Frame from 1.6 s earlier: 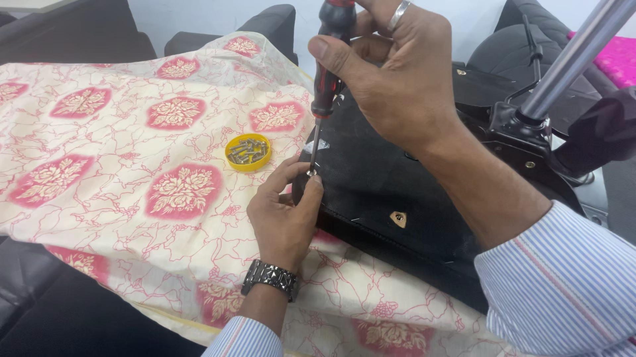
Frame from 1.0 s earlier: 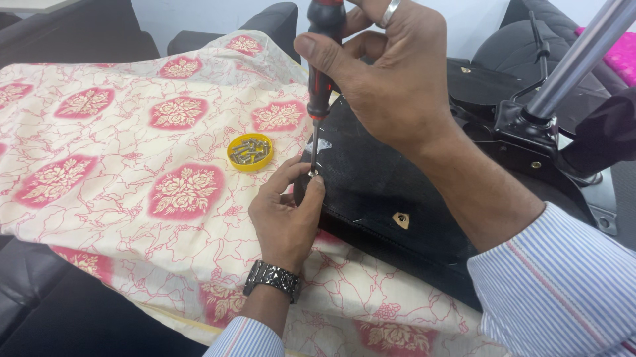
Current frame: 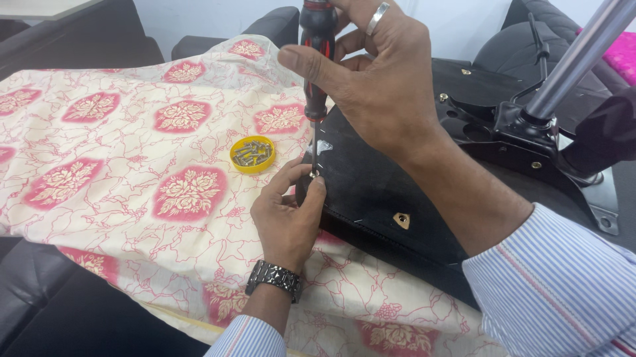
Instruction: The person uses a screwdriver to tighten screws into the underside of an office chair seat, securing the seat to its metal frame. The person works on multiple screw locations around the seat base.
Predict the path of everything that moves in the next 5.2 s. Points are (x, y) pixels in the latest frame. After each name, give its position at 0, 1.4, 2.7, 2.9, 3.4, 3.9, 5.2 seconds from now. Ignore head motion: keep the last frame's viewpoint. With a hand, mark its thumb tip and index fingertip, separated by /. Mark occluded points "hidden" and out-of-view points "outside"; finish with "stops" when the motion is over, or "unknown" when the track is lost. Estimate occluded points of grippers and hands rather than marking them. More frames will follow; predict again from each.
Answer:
right hand: (291, 58)/(305, 21) (314, 42)/(313, 8) (304, 52)/(313, 27) (321, 29)/(312, 16) (320, 35)/(308, 18) (324, 29)/(319, 29) (272, 59)/(288, 18)

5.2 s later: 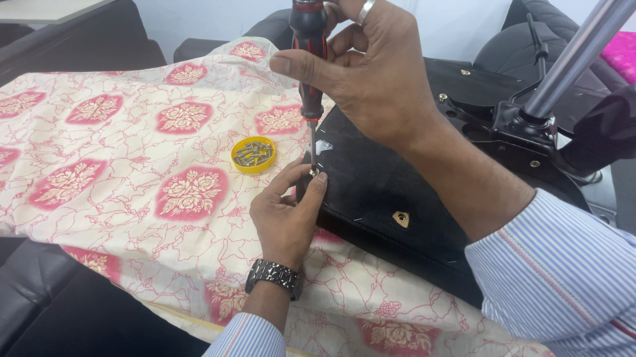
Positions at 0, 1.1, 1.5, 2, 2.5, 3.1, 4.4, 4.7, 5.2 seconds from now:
right hand: (271, 60)/(288, 20) (300, 43)/(302, 27) (291, 50)/(296, 27) (295, 52)/(304, 33) (296, 49)/(305, 44) (283, 46)/(289, 33) (308, 46)/outside (291, 52)/(305, 2) (293, 61)/(298, 1)

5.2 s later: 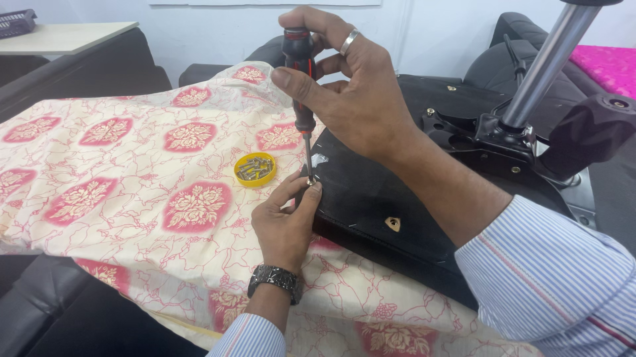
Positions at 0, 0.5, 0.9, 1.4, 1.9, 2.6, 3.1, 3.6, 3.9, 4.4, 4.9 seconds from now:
black and red screwdriver: (303, 106) (302, 108) (308, 104) (308, 105) (308, 102) (311, 107) (311, 107) (314, 106) (319, 100) (313, 101) (313, 101)
right hand: (286, 85)/(289, 33) (290, 79)/(292, 36) (296, 65)/(291, 17) (293, 65)/(291, 23) (299, 68)/(296, 17) (291, 72)/(296, 27) (287, 78)/(297, 25) (297, 69)/(305, 35) (317, 54)/(310, 31) (307, 59)/(300, 25) (313, 63)/(307, 20)

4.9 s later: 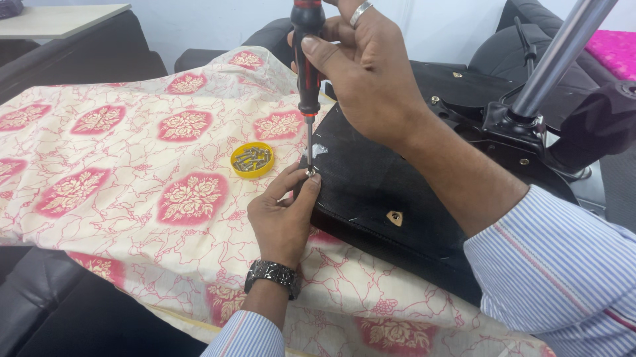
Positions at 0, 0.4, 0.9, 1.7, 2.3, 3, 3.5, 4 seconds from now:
black and red screwdriver: (308, 84) (310, 85) (314, 86) (310, 81) (376, 78) (366, 132) stops
small silver screw: (310, 173) (308, 173) (309, 173) (307, 173) (304, 166) (305, 151) hidden hidden
left hand: (314, 179)/(308, 172) (313, 179)/(308, 170) (314, 178)/(309, 171) (314, 179)/(308, 172) (313, 164)/(305, 161) (309, 155)/(301, 157) (253, 145)/(245, 143) (235, 144)/(231, 139)
right hand: (308, 43)/outside (297, 50)/(303, 20) (290, 55)/(305, 20) (314, 39)/(299, 11) (384, 14)/outside (346, 149)/(356, 135) stops

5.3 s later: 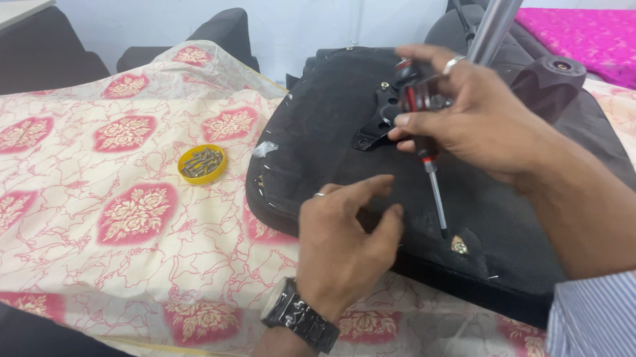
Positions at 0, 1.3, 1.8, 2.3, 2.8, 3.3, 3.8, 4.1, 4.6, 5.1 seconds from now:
black and red screwdriver: (422, 137) (519, 150) (523, 153) (530, 169) (529, 160) (523, 160) (523, 165) (531, 162) (526, 158) (519, 160)
small silver screw: (459, 248) (459, 248) (466, 251) hidden hidden hidden (465, 242) (452, 240) (465, 242) (446, 233)
left hand: (393, 209)/(388, 180) (473, 240)/(475, 229) (472, 241)/(474, 230) (471, 247)/(475, 234) (470, 241)/(470, 230) (473, 242)/(467, 227) (453, 237)/(463, 223) (466, 248)/(460, 236) (483, 252)/(453, 230) (469, 244)/(458, 236)
right hand: (405, 119)/(406, 53) (501, 120)/(560, 39) (534, 106)/(563, 48) (528, 124)/(578, 72) (519, 120)/(566, 59) (518, 115)/(542, 61) (526, 124)/(540, 68) (553, 116)/(552, 59) (548, 110)/(552, 55) (524, 122)/(534, 60)

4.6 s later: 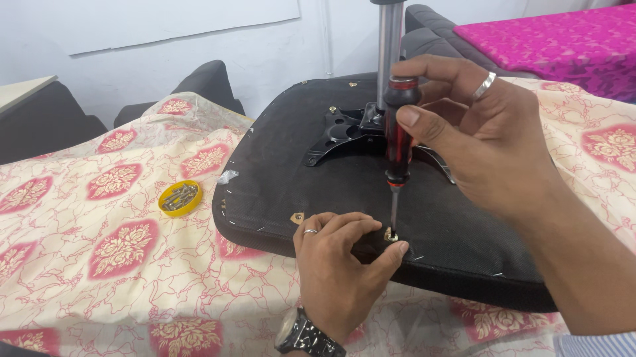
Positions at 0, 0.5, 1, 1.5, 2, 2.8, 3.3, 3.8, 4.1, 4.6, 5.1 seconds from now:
black and red screwdriver: (397, 159) (386, 161) (393, 164) (395, 161) (385, 162) (390, 168) (393, 168) (397, 167) (396, 169) (394, 164) (391, 163)
left hand: (403, 245)/(379, 229) (392, 239)/(383, 234) stops
right hand: (401, 118)/(396, 76) (380, 130)/(376, 83) (388, 139)/(391, 86) (404, 130)/(397, 84) (391, 128)/(384, 86) (387, 130)/(388, 83) (372, 147)/(387, 83) (385, 134)/(391, 79) (382, 139)/(393, 83) (385, 127)/(392, 84) (370, 133)/(374, 78)

